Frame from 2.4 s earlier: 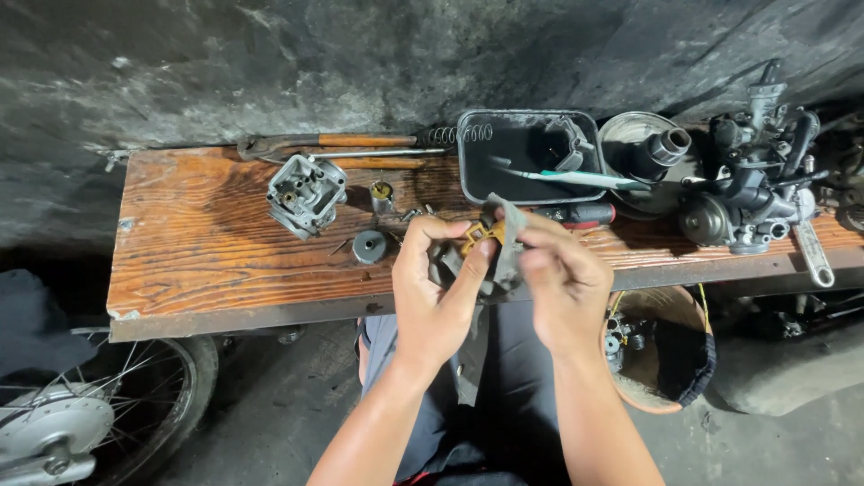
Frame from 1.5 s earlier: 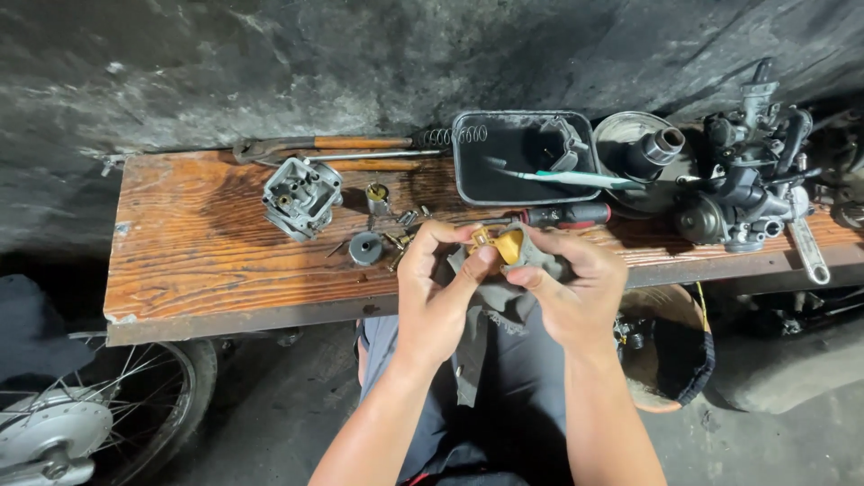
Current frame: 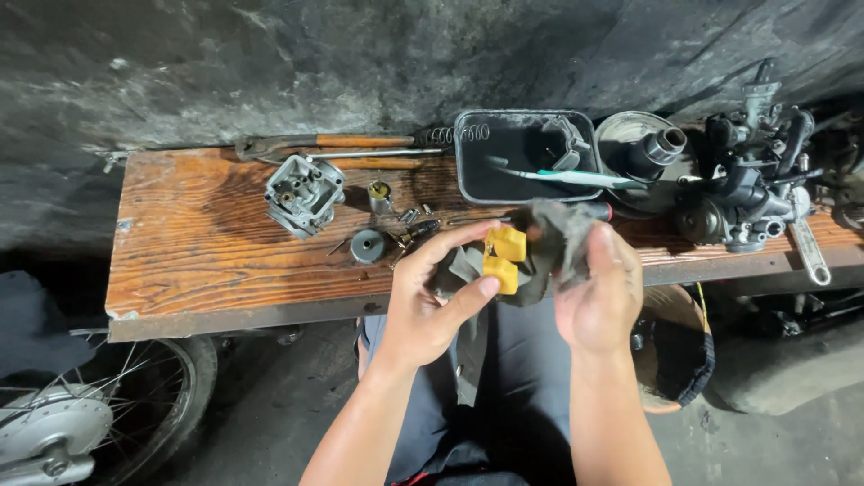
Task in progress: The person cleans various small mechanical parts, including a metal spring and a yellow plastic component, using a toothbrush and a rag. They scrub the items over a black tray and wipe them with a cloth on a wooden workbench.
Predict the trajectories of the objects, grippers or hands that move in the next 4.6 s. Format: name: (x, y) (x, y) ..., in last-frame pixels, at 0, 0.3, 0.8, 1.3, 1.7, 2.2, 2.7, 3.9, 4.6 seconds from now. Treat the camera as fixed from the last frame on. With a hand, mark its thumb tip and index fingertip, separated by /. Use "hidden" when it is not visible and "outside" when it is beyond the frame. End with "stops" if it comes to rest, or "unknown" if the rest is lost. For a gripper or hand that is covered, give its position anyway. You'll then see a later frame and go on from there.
yellow plastic carburetor float: (504, 259) (505, 262) (500, 268) (508, 256) (518, 266) (515, 252) (510, 222) (514, 269) (499, 254)
gray rag: (543, 250) (522, 253) (513, 270) (492, 264) (493, 271) (509, 261) (508, 265) (545, 282) (513, 278)
left hand: (503, 284)/(492, 225) (504, 291)/(493, 235) (497, 289)/(486, 234) (515, 293)/(496, 220) (518, 294)/(516, 230) (515, 285)/(494, 199) (504, 265)/(511, 220) (526, 309)/(499, 226) (517, 293)/(491, 215)
right hand: (599, 230)/(550, 238) (519, 254)/(526, 221) (521, 247)/(523, 247) (524, 240)/(530, 232) (519, 241)/(529, 229) (550, 221)/(549, 220) (526, 245)/(537, 224) (566, 251)/(566, 240) (529, 251)/(540, 243)

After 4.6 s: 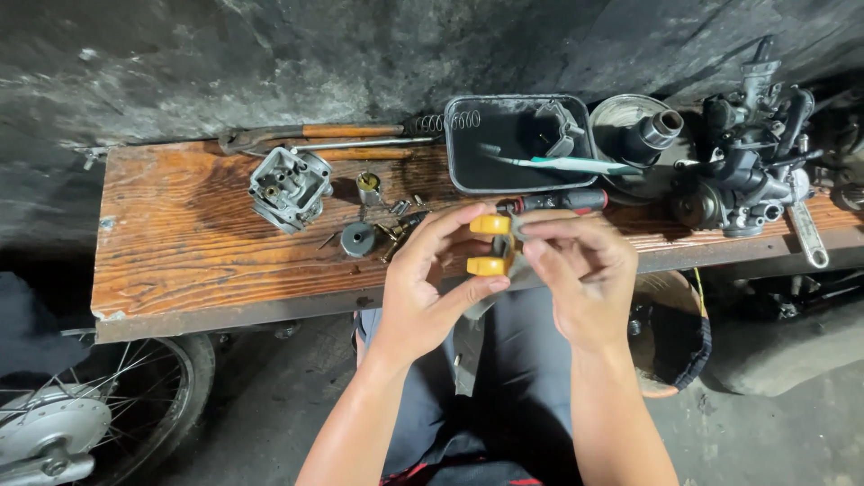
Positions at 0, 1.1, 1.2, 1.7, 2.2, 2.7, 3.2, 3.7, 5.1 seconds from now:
yellow plastic carburetor float: (490, 246) (496, 240) (497, 240) (511, 254) (504, 249) (499, 247) (507, 244) (523, 239) (506, 220)
gray rag: (505, 270) (519, 256) (520, 255) (523, 270) (523, 229) (499, 265) (481, 268) (488, 248) (476, 237)
left hand: (509, 286)/(481, 206) (511, 278)/(483, 204) (513, 278)/(489, 205) (525, 289)/(506, 220) (519, 285)/(493, 219) (514, 281)/(496, 222) (512, 261)/(490, 222) (487, 263)/(474, 262) (454, 204)/(456, 183)
right hand: (521, 242)/(532, 233) (547, 226)/(537, 219) (524, 241)/(528, 225) (542, 220)/(547, 197) (550, 236)/(542, 211) (502, 253)/(526, 241) (533, 233)/(524, 220) (552, 227)/(536, 219) (545, 206)/(520, 224)

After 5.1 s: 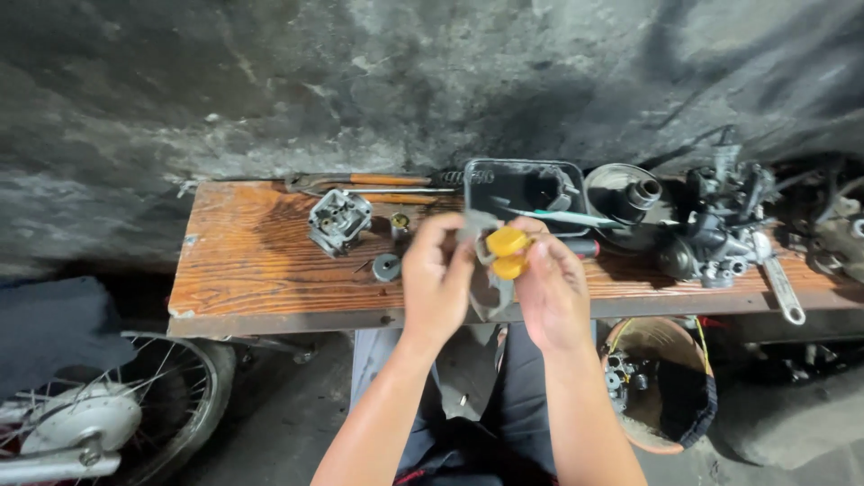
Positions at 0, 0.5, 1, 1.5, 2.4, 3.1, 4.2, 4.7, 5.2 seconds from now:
yellow plastic carburetor float: (508, 252) (458, 250) (394, 272) (419, 239) (472, 235) (465, 242) (463, 236) (459, 278) (417, 305)
gray rag: (483, 263) (434, 273) (314, 291) (250, 262) (269, 246) stops
thin metal float pin: (362, 266) (362, 266) (362, 266) (362, 266) (359, 265) (353, 267) (331, 258) (342, 261) (339, 262)
left hand: (468, 238)/(470, 222) (459, 287)/(425, 244) (265, 288)/(280, 305) (252, 274)/(220, 258) (357, 274)/(353, 275) (342, 268)/(338, 272) (325, 266)/(325, 259) (334, 267)/(339, 263) (429, 346)/(399, 270)
right hand: (537, 243)/(518, 256) (480, 241)/(466, 249) (411, 263)/(396, 282) (437, 239)/(423, 237) (476, 251)/(479, 249) (471, 256)/(473, 253) (473, 252)/(486, 224) (471, 276)/(466, 251) (427, 300)/(416, 280)

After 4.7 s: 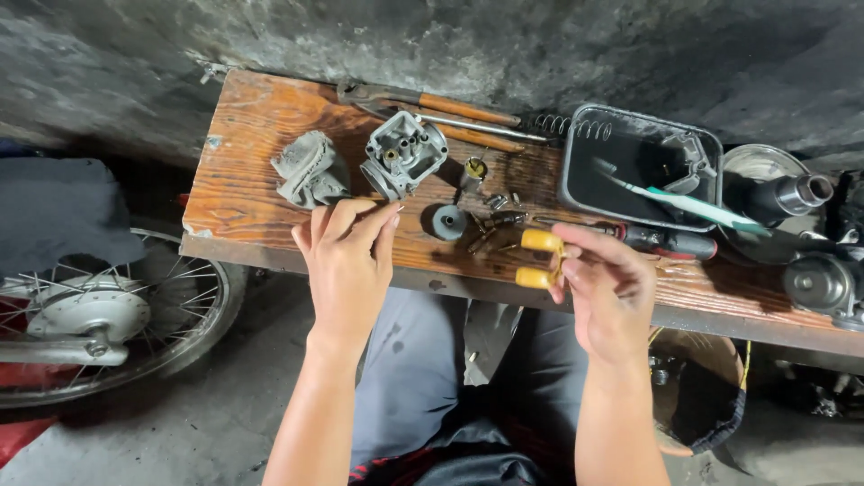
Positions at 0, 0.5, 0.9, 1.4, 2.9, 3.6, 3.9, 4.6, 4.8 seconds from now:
yellow plastic carburetor float: (541, 259) (488, 285) (565, 261) (587, 261) (398, 229) stops
green and white toothbrush: (679, 201) (679, 201) (679, 201) (679, 201) (679, 201) (656, 175) (660, 188) (667, 194) (664, 199)
small metal needle valve: (495, 200) (495, 200) hidden hidden (536, 162) (623, 157) stops
left hand: (391, 216)/(399, 212) (504, 345)/(486, 244) (509, 219)/(532, 217) (529, 179)/(526, 183) (527, 166)/(532, 162) (612, 164)/(621, 139) (606, 162)/(590, 168) (605, 162)/(572, 188) (605, 162)/(575, 186)
right hand: (564, 262)/(562, 230) (508, 285)/(499, 258) (593, 256)/(581, 236) (615, 260)/(611, 238) (515, 225)/(507, 220) (676, 189)/(674, 185) (678, 204)/(676, 199) stops

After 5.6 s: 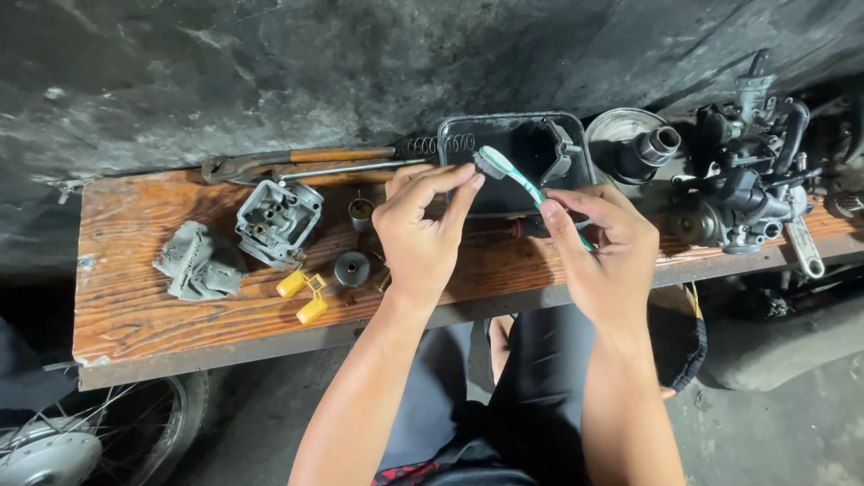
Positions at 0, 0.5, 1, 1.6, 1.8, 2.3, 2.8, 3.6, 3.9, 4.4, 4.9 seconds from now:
green and white toothbrush: (532, 192) (530, 190) (534, 190) (528, 195) (528, 192) (529, 182) (533, 188) (549, 186) stops
small metal needle valve: (479, 169) (486, 175) (485, 177) (474, 181) (471, 181) (468, 172) (474, 180) (498, 186) (498, 185) (465, 217) (223, 258)
left hand: (479, 178)/(472, 174) (487, 179)/(480, 181) (485, 181)/(483, 185) (469, 180)/(468, 193) (466, 181)/(465, 194) (468, 179)/(461, 197) (476, 183)/(463, 186) (495, 190)/(489, 184) (491, 188)/(482, 188) (458, 218)/(456, 223) (218, 275)/(218, 261)
right hand: (546, 203)/(545, 196) (545, 198)/(546, 192) (547, 197)/(549, 194) (540, 199)/(545, 198) (539, 200)/(545, 198) (540, 190)/(545, 183) (540, 195)/(547, 188) (502, 194)/(502, 184) (509, 184)/(505, 176) (485, 214)/(483, 203) (393, 242)/(374, 233)

